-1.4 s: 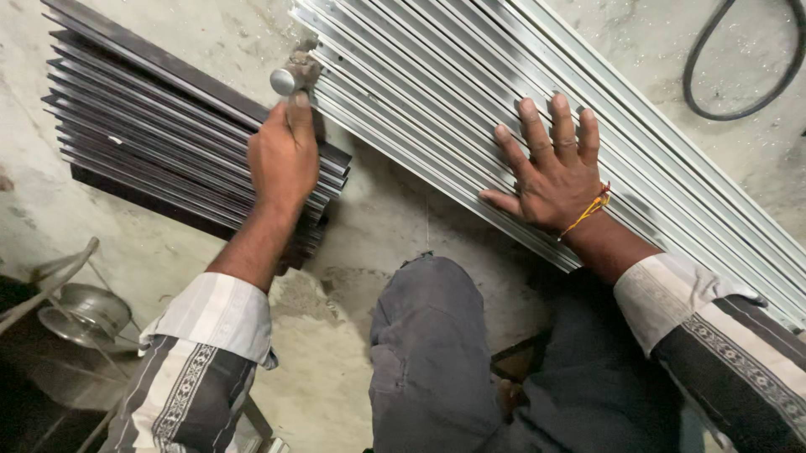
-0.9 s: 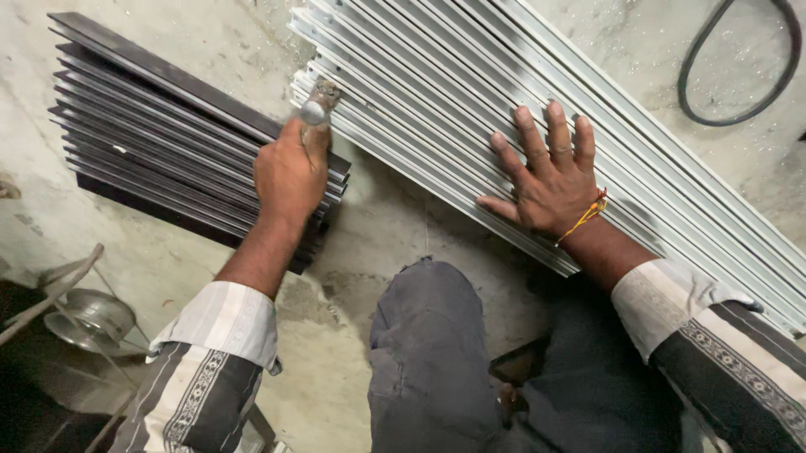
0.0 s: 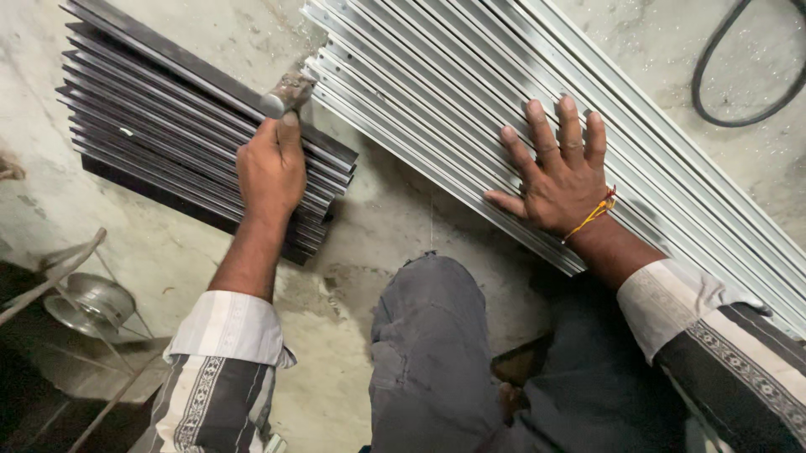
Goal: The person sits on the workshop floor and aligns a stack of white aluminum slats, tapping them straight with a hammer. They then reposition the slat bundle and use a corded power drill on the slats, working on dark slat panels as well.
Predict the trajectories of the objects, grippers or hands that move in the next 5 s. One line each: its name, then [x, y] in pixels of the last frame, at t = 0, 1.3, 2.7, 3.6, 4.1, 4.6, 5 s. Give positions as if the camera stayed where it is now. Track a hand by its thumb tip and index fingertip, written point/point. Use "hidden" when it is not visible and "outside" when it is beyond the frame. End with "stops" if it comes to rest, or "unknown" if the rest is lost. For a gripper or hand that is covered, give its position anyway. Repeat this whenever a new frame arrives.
hammer with wooden handle: [282, 120] [299, 118] [284, 127] [263, 121] [290, 125] [303, 132] [315, 141]
left hand: [292, 114]/[290, 134] [309, 113]/[297, 124] [292, 120]/[290, 147] [284, 113]/[261, 111] [303, 122]/[300, 143] [317, 131]/[313, 150] [327, 138]/[318, 147]

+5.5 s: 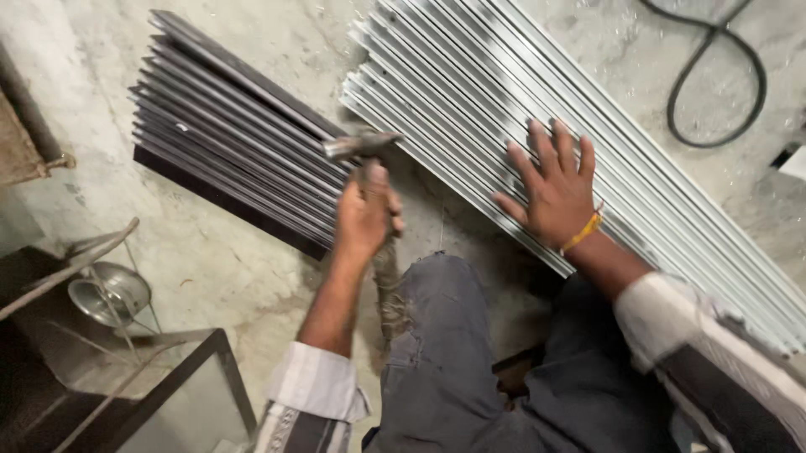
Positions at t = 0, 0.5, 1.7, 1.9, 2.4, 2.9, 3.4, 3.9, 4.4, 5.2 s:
hammer with wooden handle: [377, 214] [463, 120] [399, 98] [389, 101] [403, 128] [430, 85] [435, 48] [459, 33] [446, 12] outside
left hand: [374, 167]/[386, 183] [451, 105]/[453, 87] [518, 165]/[525, 107] [518, 156]/[527, 101] [519, 156]/[522, 93] [513, 172]/[517, 106] [513, 167]/[506, 117] [513, 170]/[517, 106] stops
right hand: [490, 202]/[508, 145] [509, 202]/[521, 146] [486, 156]/[460, 108] [477, 152]/[450, 107] [486, 170]/[456, 127] [506, 141]/[491, 94] [505, 118]/[499, 63] [526, 111]/[522, 49] [512, 92]/[510, 30] [562, 81]/[575, 13]

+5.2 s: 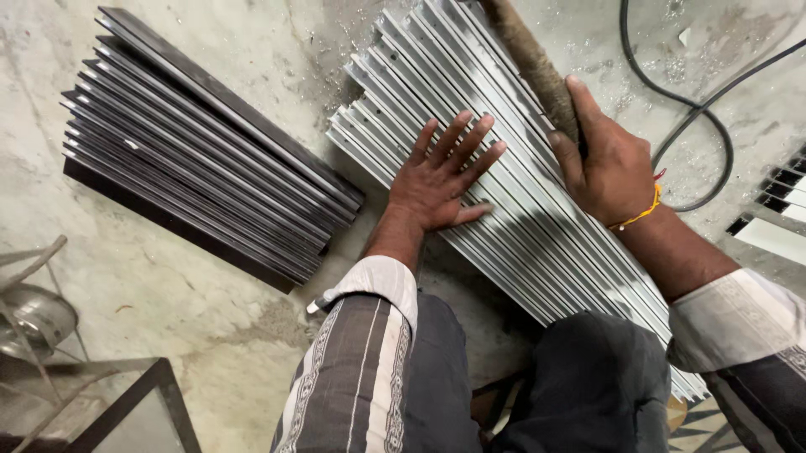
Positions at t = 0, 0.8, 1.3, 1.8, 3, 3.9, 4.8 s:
hammer with wooden handle: [531, 60] [544, 72] [578, 62] outside outside stops
left hand: [491, 212]/[502, 144] [492, 212]/[504, 145] [496, 209]/[508, 144] [498, 214]/[513, 148] [489, 241]/[500, 180] [459, 284]/[449, 231] outside
right hand: [553, 138]/[574, 77] [564, 146]/[587, 92] [580, 157]/[618, 98] [605, 25]/outside outside outside outside

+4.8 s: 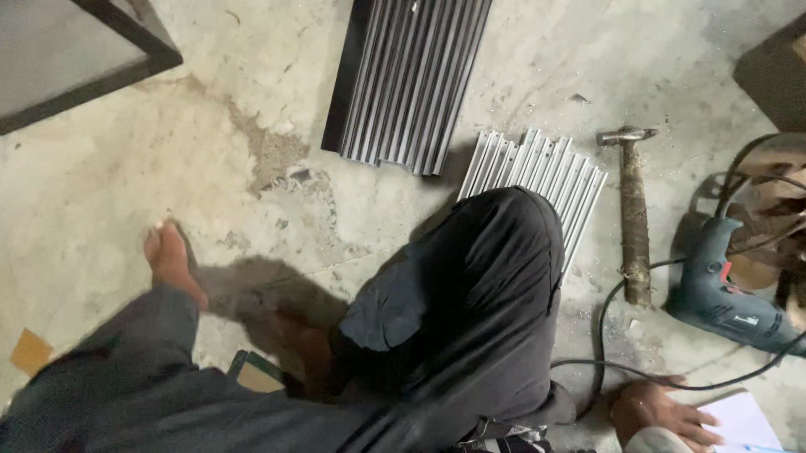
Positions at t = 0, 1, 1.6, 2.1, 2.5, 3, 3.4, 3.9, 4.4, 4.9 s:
bundle of dark aluminum slats: [409, 63] [409, 63] [409, 63] [409, 63] [420, 87] [416, 94] [392, 127] [347, 187] [330, 203] [341, 200]
left hand: [118, 411]/[97, 409] [447, 291]/[422, 308] [590, 336]/[571, 330] [340, 126]/[325, 114] [358, 104]/[347, 96] [384, 83]/[355, 65] [356, 96]/[336, 98] [337, 136]/[321, 146] [329, 152]/[313, 164] [380, 166]/[355, 143]
right hand: [693, 378]/[722, 426] [694, 384]/[726, 416] [705, 413]/[733, 435] unknown

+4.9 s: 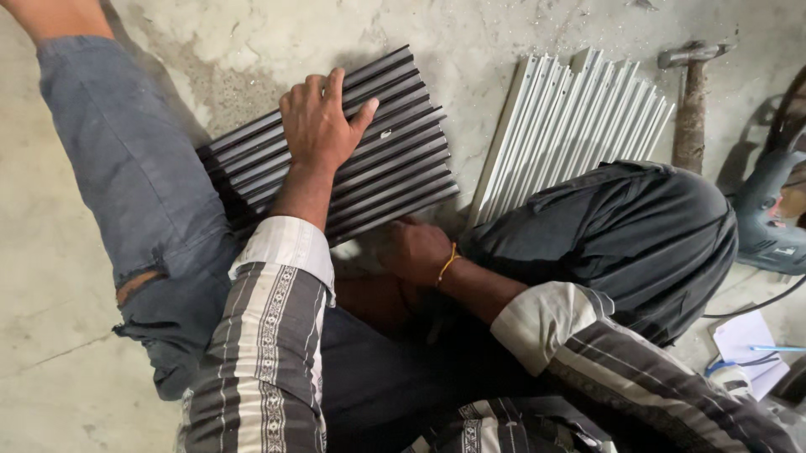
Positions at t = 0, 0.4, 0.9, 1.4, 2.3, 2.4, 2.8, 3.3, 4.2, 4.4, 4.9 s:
teal corded power drill: [768, 229] [768, 229] [768, 229] [764, 199] [749, 95] [712, 107] [609, 157] [599, 176] [598, 175] [588, 185] [558, 209]
left hand: [374, 101]/[337, 70] [368, 93]/[330, 65] [354, 99]/[327, 76] [364, 101]/[327, 63] [424, 117]/[403, 53] [472, 156]/[455, 66] [519, 231]/[517, 123] [460, 215]/[463, 123] [432, 199]/[431, 133] [433, 197]/[430, 134] [429, 189]/[434, 134]
right hand: [379, 256]/[391, 227] [375, 242]/[389, 220] [702, 220]/[699, 201] [719, 205]/[704, 170] [657, 258]/[628, 185] [644, 252]/[614, 178] [631, 243]/[600, 159] [629, 237]/[605, 153] [623, 235]/[606, 159] [616, 242]/[581, 160] [620, 261]/[543, 176]

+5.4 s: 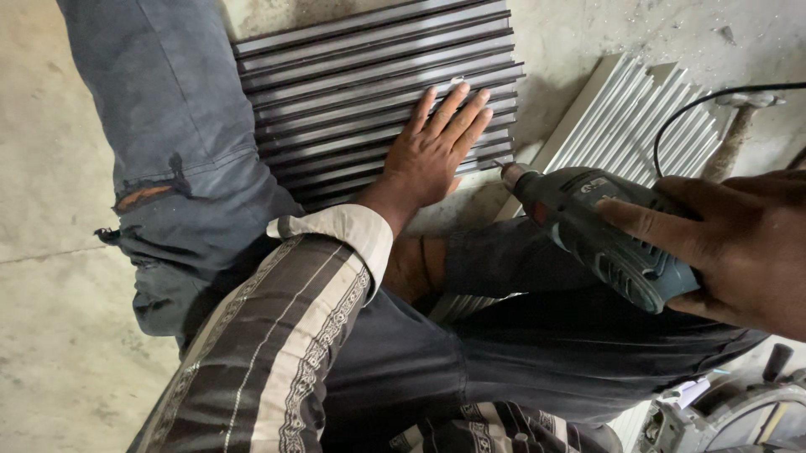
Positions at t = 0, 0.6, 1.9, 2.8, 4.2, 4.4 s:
teal corded power drill: [607, 233] [604, 230] [642, 194] [640, 194] [600, 192] [602, 190]
left hand: [461, 172]/[488, 109] [459, 163]/[489, 105] [456, 157]/[491, 105] [462, 159]/[491, 106] [453, 156]/[485, 105] [454, 158]/[484, 107]
right hand: [660, 297]/[600, 201] [662, 304]/[590, 208] [739, 258]/[650, 155] [696, 253]/[637, 154] [671, 258]/[584, 184] [675, 259]/[582, 186]

